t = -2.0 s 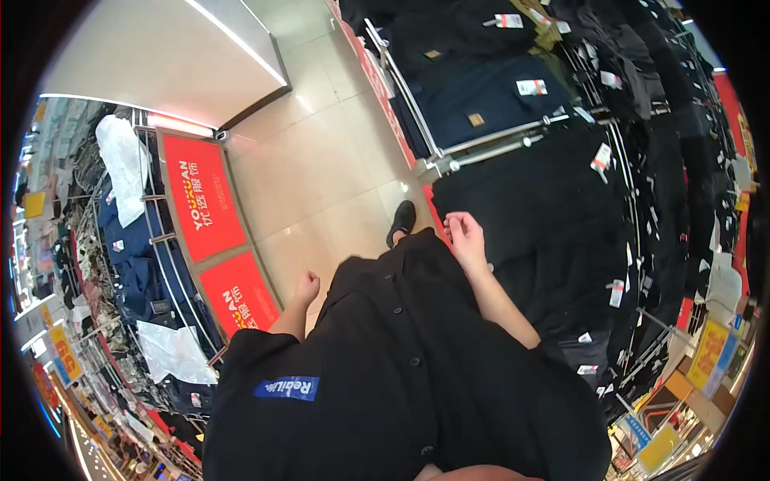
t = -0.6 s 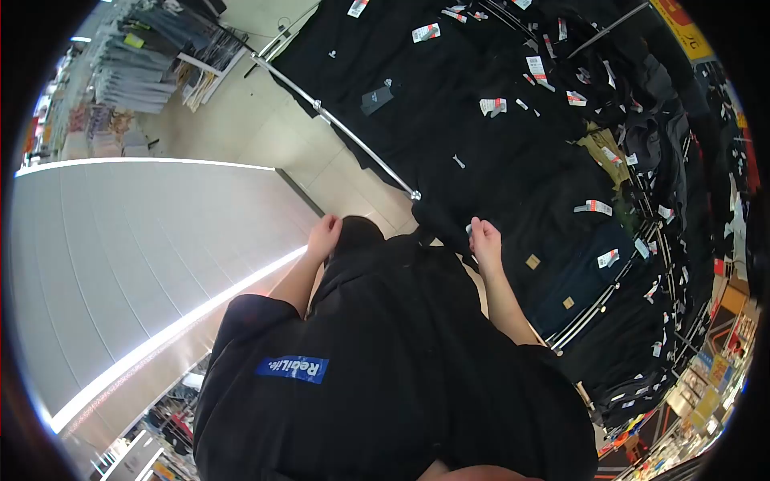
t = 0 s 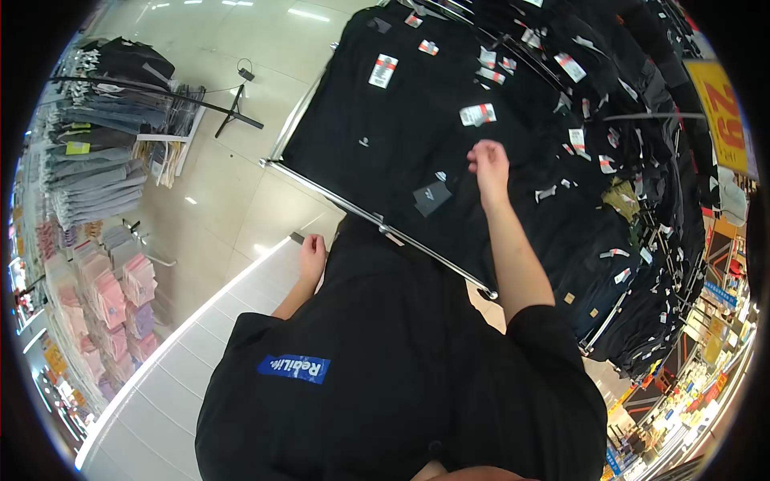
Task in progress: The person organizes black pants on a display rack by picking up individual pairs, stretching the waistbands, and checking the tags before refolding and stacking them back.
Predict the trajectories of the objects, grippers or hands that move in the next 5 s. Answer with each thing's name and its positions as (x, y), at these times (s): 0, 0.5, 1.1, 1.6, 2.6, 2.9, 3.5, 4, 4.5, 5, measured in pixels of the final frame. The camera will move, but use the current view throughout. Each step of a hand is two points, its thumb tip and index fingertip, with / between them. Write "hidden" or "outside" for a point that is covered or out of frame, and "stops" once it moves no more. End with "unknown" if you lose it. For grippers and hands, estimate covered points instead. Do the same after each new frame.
black pants with small white logo: (373, 120) (373, 120) (373, 120) (373, 120) (395, 197) (388, 210) (334, 165) (319, 156) (332, 158) (354, 170)
left hand: (321, 237)/(321, 239) (296, 231)/(296, 234) (261, 205)/(265, 210) (230, 185)/(235, 189) (287, 167)/(307, 145) (274, 186)/(286, 173) (251, 99)/(231, 88) (200, 83)/(173, 83) (200, 74)/(169, 75) (213, 96)/(219, 83)
right hand: (479, 144)/(477, 144) (372, 294)/(346, 282) (378, 88)/(375, 80) (438, 75)/(453, 69) (452, 182)/(464, 173) (440, 229)/(447, 213) (389, 237)/(390, 212) (393, 237)/(430, 236) (458, 259)/(475, 267) (453, 268)/(463, 242)

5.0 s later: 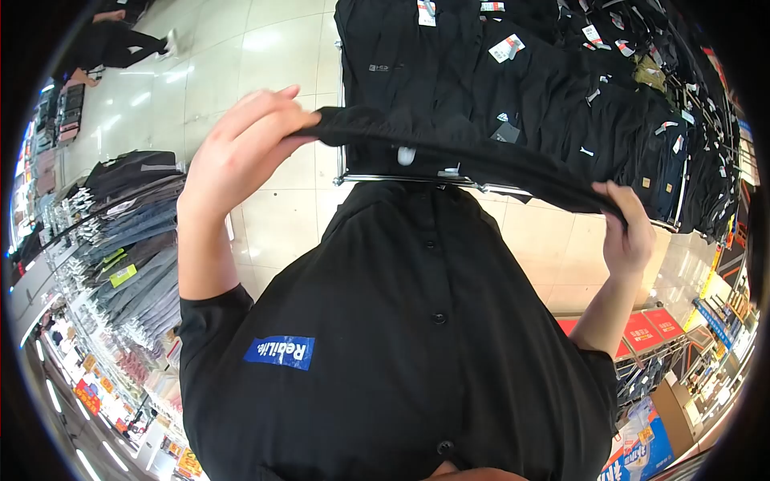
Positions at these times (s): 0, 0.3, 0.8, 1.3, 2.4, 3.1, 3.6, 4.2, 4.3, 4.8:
black pants with small white logo: (463, 147) (472, 171) (511, 194) (463, 130) (446, 182) (419, 111) (405, 95) (416, 96) stops
black pants with dark hang tag: (511, 102) (511, 102) (511, 102) (511, 102) (511, 102) (511, 102) (511, 102) (511, 102) (511, 102) (619, 129)
left hand: (298, 135)/(308, 116) (293, 143)/(301, 123) (543, 147)/(581, 118) (432, 135)/(433, 109) (377, 215)/(361, 180) (407, 204)/(420, 156) (413, 94)/(410, 83) (439, 162)/(428, 151) (442, 172)/(440, 166) (510, 127)/(496, 80)
right hand: (604, 202)/(611, 179) (655, 260)/(677, 255) (632, 126)/(616, 60) (471, 185)/(496, 138) (485, 248)/(536, 214) (483, 95)/(424, 85) (500, 155)/(484, 153) (588, 68)/(600, 67) (582, 62)/(593, 61) (653, 155)/(656, 145)

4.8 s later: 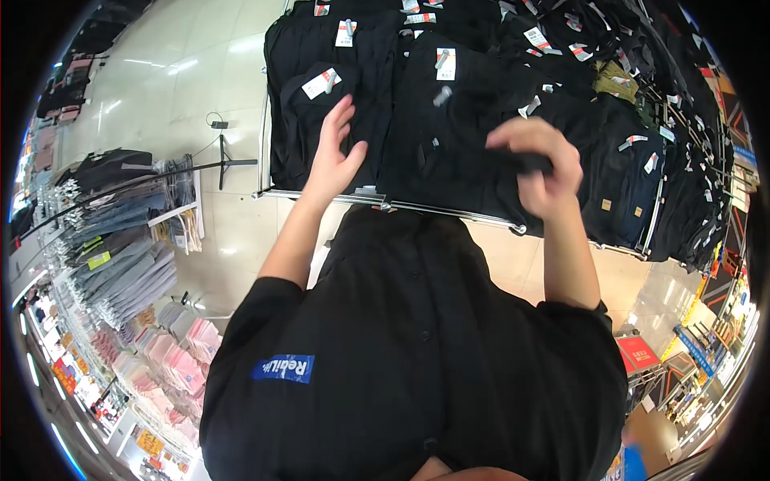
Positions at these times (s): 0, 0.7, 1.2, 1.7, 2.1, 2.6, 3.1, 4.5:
black pants with dark hang tag: (484, 132) (521, 221) (428, 204) (398, 203) (431, 202) (448, 201) (393, 151) (378, 196)
left hand: (365, 145)/(348, 100) (415, 215)/(427, 183) (343, 204)/(339, 194) (303, 206)/(279, 199) (278, 227)/(238, 219) (323, 225)/(285, 216) (405, 308)/(372, 276) (172, 193)/(193, 184)
right hand: (523, 158)/(511, 142) (623, 240)/(646, 219) (531, 271)/(511, 261) (496, 264)/(500, 259) (572, 249)/(595, 246) (561, 255)/(584, 255) (427, 277)/(439, 223) (501, 288)/(521, 278)

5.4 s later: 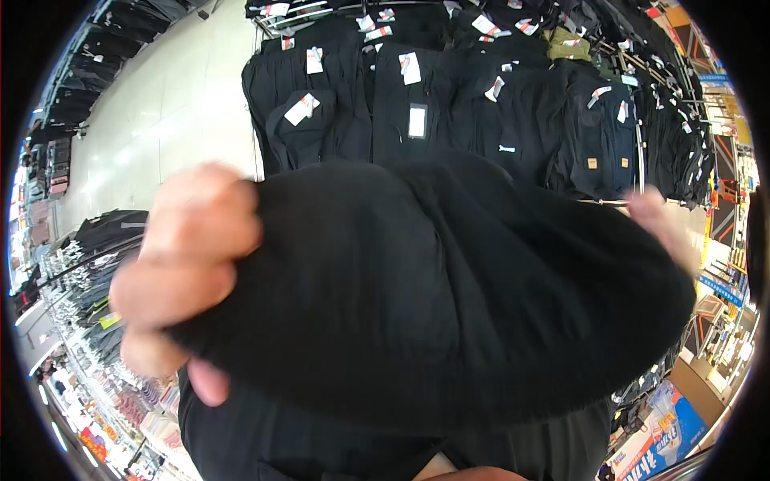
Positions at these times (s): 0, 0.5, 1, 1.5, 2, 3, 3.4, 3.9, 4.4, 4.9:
black pants with dark hang tag: (433, 295) (482, 177) (431, 132) (420, 166) (441, 156) (429, 167) (409, 137) (436, 134) stops
black pants with white text logo: (508, 127) (508, 127) (508, 127) (508, 127) (508, 127) (508, 127) (508, 127) (508, 127) (508, 127) (625, 173)
left hand: (219, 405)/(210, 293) (501, 110)/(500, 61) (412, 63)/(407, 76) (401, 97)/(387, 115) (425, 142)/(446, 117) (411, 194)/(419, 176) (428, 148)/(426, 132) (444, 170)/(422, 154) (458, 200)/(452, 194) (554, 150)/(556, 111)
right hand: (598, 239)/(610, 203) (476, 96)/(488, 80) (440, 177)/(461, 132) (419, 224)/(449, 211) (463, 164)/(467, 173) (504, 156)/(487, 149) (506, 183)/(494, 181) (578, 116)/(572, 115) (562, 76)/(561, 71) (655, 216)/(662, 208)

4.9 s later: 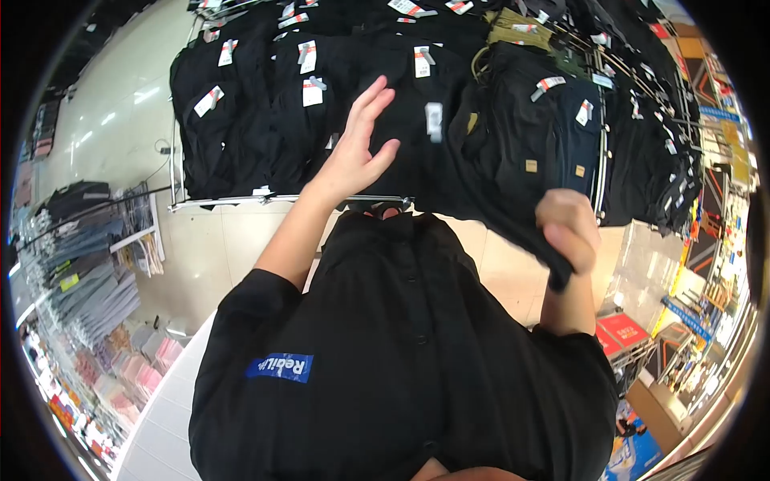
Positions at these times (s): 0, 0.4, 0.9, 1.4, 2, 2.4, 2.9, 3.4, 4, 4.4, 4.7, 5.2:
black pants with white text logo: (463, 168) (505, 252) (490, 220) (446, 235) (413, 203) (451, 222) (449, 213) (477, 214) (487, 221) (483, 197) (473, 218) (471, 232)
left hand: (392, 140)/(387, 89) (410, 234)/(419, 202) (430, 214)/(394, 217) (500, 275)/(461, 261) (448, 219)/(398, 227) (441, 232)/(390, 231) (401, 190)/(345, 188) (399, 194)/(356, 190) (412, 229)/(391, 210) (485, 243)/(472, 225) (512, 276)/(491, 261) (517, 279)/(490, 254)
right hand: (529, 244)/(539, 233) (589, 267)/(611, 251) (575, 258)/(576, 241) (481, 259)/(478, 230) (475, 254)/(489, 239) (536, 266)/(559, 253) (552, 262)/(566, 252) (584, 257)/(600, 252) (587, 253)/(597, 249) (544, 251)/(555, 248) (512, 251)/(520, 231) (498, 252)/(509, 238)

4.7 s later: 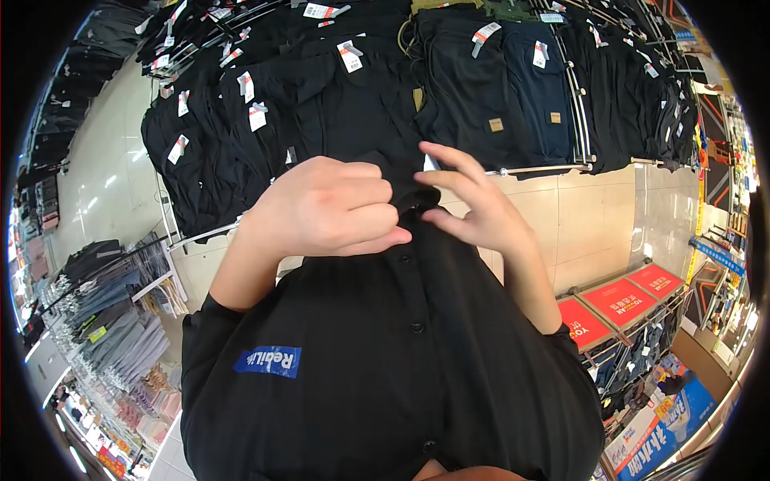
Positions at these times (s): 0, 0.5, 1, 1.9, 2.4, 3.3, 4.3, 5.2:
black pants with white text logo: (407, 190) (405, 207) (371, 192) (384, 188) (378, 196) (394, 220) (416, 153) (430, 161)
left hand: (402, 237)/(352, 223) (405, 238)/(354, 216) (357, 170)/(316, 168) (260, 151)/(257, 170) (216, 156)/(248, 159) (147, 312)/(176, 238) (405, 80)/(393, 95) (355, 166)/(410, 107)
right hand: (430, 211)/(426, 186) (400, 215)/(392, 195) (398, 224)/(406, 210) (476, 229)/(511, 209) (468, 259)/(491, 241) (564, 236)/(583, 233) (423, 222)/(436, 154) (506, 139)/(467, 128)

